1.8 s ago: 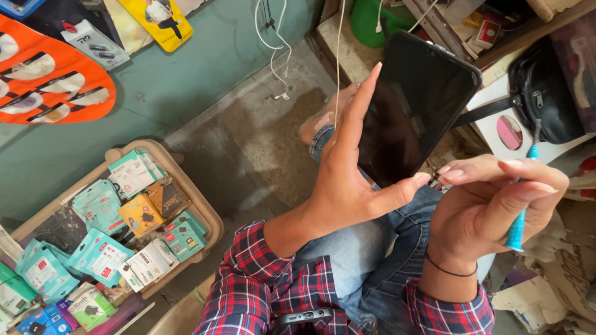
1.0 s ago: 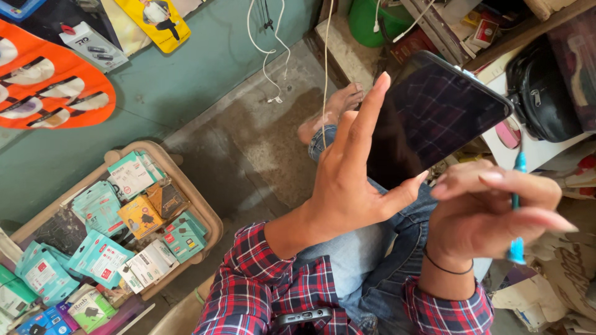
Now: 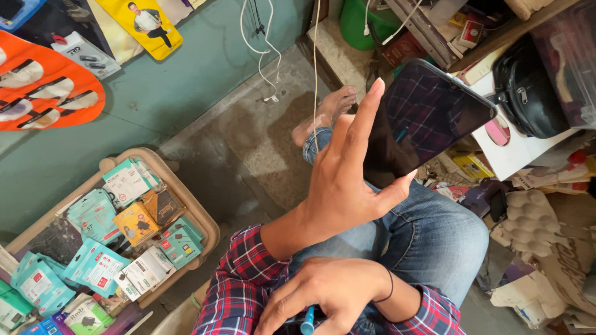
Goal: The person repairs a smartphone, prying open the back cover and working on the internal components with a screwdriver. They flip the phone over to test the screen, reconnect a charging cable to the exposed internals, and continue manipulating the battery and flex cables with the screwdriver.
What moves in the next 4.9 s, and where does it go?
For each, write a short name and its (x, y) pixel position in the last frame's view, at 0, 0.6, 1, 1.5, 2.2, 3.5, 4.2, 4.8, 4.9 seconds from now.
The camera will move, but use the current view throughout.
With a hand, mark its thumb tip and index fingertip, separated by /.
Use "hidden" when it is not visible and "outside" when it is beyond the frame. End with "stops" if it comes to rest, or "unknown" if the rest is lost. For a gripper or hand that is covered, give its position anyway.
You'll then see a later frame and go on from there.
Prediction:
black smartphone with exposed back: (423, 123) (425, 123) (426, 123) (426, 124) (410, 124) (403, 138) (424, 131) (431, 119) (431, 119)
blue precision screwdriver: (308, 321) (298, 310) (303, 288) (513, 248) (498, 203) (452, 206) (470, 193) (455, 173) (451, 173)
white charging cable: (316, 74) (318, 76) (319, 77) (318, 78) (329, 79) (341, 79) (332, 78) (316, 85) (315, 86)
left hand: (408, 175)/(366, 94) (410, 179)/(369, 96) (409, 178)/(369, 95) (411, 180)/(368, 97) (411, 197)/(375, 93) (382, 218)/(383, 107) (418, 205)/(397, 100) (422, 180)/(384, 90) (420, 181)/(382, 90)
right hand: outside/(272, 334) outside/(275, 322) outside/(286, 306) (570, 225)/(501, 232) (487, 193)/(479, 175) (401, 183)/(429, 154) (437, 173)/(454, 150) (443, 160)/(453, 126) (443, 159)/(454, 126)

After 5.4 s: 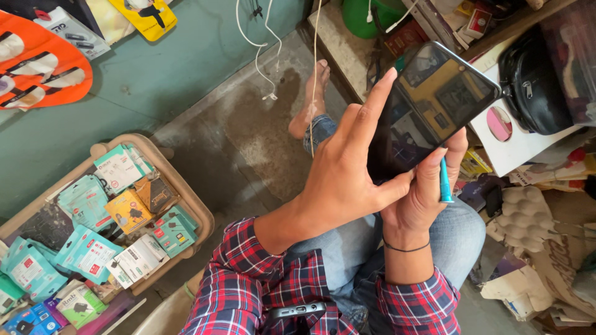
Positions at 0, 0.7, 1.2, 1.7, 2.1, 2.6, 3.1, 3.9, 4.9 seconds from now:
black smartphone with exposed back: (428, 112) (421, 111) (380, 112) (377, 117) (397, 120) (403, 124) (413, 122) (425, 107) (352, 92)
blue precision screwdriver: (443, 169) (449, 162) (483, 282) (481, 253) (479, 226) (475, 229) (487, 228) (495, 174) (473, 201)
white charging cable: (315, 74) (317, 73) (346, 38) (328, 38) (335, 58) (337, 59) (330, 61) (314, 68) (333, 23)
left hand: (411, 175)/(380, 79) (407, 173)/(376, 76) (373, 192)/(368, 83) (371, 194)/(370, 83) (383, 204)/(378, 91) (389, 206)/(384, 95) (399, 206)/(391, 92) (410, 174)/(378, 74) (350, 158)/(372, 55)
right hand: (437, 152)/(446, 122) (442, 154)/(455, 131) (536, 322)/(498, 330) unknown

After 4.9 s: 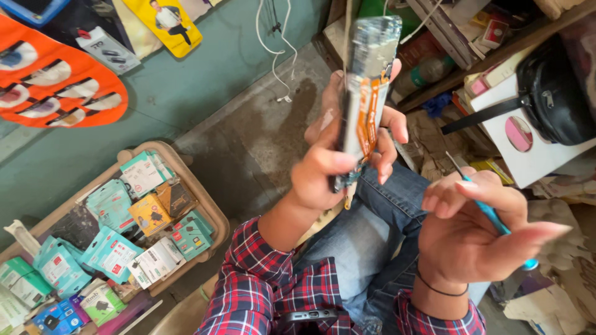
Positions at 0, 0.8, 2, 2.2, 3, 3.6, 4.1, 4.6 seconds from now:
black smartphone with exposed back: (366, 102) (327, 118) (343, 137) (342, 137) (341, 140) (341, 143) (345, 145) (347, 145)
blue precision screwdriver: (490, 212) (386, 151) (358, 162) (362, 160) (428, 132) (432, 123) (411, 131) (416, 130)
white charging cable: (347, 37) (342, 38) (346, 63) (346, 63) (345, 66) (347, 68) (346, 72) (345, 74)
left hand: (363, 166)/(386, 67) (290, 116)/(348, 116) (310, 130)/(332, 88) (311, 130)/(341, 94) (307, 132)/(364, 113) (305, 138)/(354, 114) (313, 136)/(374, 135) (313, 137)/(375, 132)
right hand: (552, 238)/(464, 194) (370, 144)/(372, 130) (353, 160)/(351, 150) (356, 156)/(354, 146) (414, 125)/(420, 125) (410, 116)/(400, 123) (378, 126)/(379, 116) (379, 124)/(381, 116)

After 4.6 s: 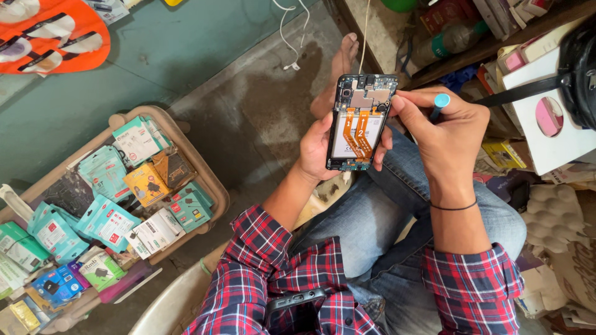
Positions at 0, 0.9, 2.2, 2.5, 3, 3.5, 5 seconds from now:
white charging cable: (365, 39) (362, 39) (357, 43) (359, 43) (359, 43) (356, 45) (355, 47)
left hand: (324, 111)/(391, 108) (326, 113)/(389, 113) (332, 116)/(390, 112) (333, 116)/(392, 110) (332, 116)/(392, 111) (335, 118)/(391, 110) (339, 119)/(390, 112)

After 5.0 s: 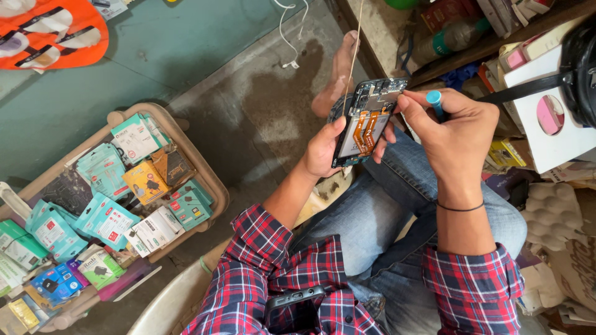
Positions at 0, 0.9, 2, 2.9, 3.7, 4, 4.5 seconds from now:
black smartphone with exposed back: (369, 122) (369, 123) (365, 122) (367, 122) (342, 103) (341, 101) (345, 104)
blue precision screwdriver: (437, 106) (436, 108) (442, 98) (445, 97) (413, 164) (392, 182) (380, 190)
white charging cable: (357, 45) (355, 45) (364, 39) (359, 42) (368, 26) (366, 28) (363, 33)
left hand: (339, 117)/(391, 110) (341, 118)/(391, 112) (332, 111)/(393, 110) (335, 113)/(393, 112) (310, 92)/(356, 69) (309, 89)/(366, 80) (311, 91)/(368, 82)
right hand: (404, 99)/(409, 93) (405, 99)/(409, 94) (405, 97)/(404, 91) (405, 96)/(405, 93) (389, 148)/(396, 142) (372, 161)/(378, 154) (381, 166)/(372, 156)

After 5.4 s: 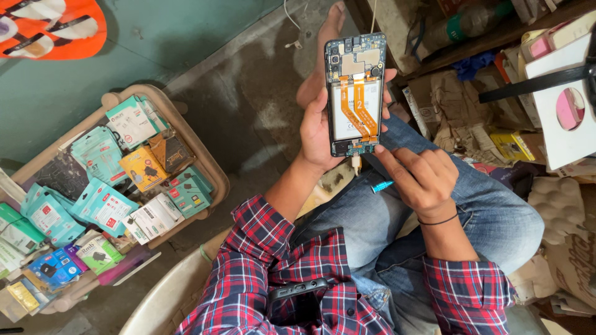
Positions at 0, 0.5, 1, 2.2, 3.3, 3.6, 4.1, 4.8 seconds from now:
blue precision screwdriver: (387, 184) (385, 184) (386, 184) (385, 188) (373, 184) stops
white charging cable: (373, 17) (374, 19) (374, 18) (375, 15) (358, 157) stops
left hand: (321, 85)/(381, 76) (323, 91)/(377, 77) (323, 90)/(377, 76) (318, 82)/(368, 69) (314, 82)/(361, 66) (313, 84)/(357, 57) stops
right hand: (391, 160)/(380, 146) (390, 157)/(378, 144) (388, 156)/(377, 144) (383, 160)/(376, 151) (352, 162)/(367, 162) (354, 162)/(366, 163) (353, 161)/(366, 163) (348, 167)/(358, 139)

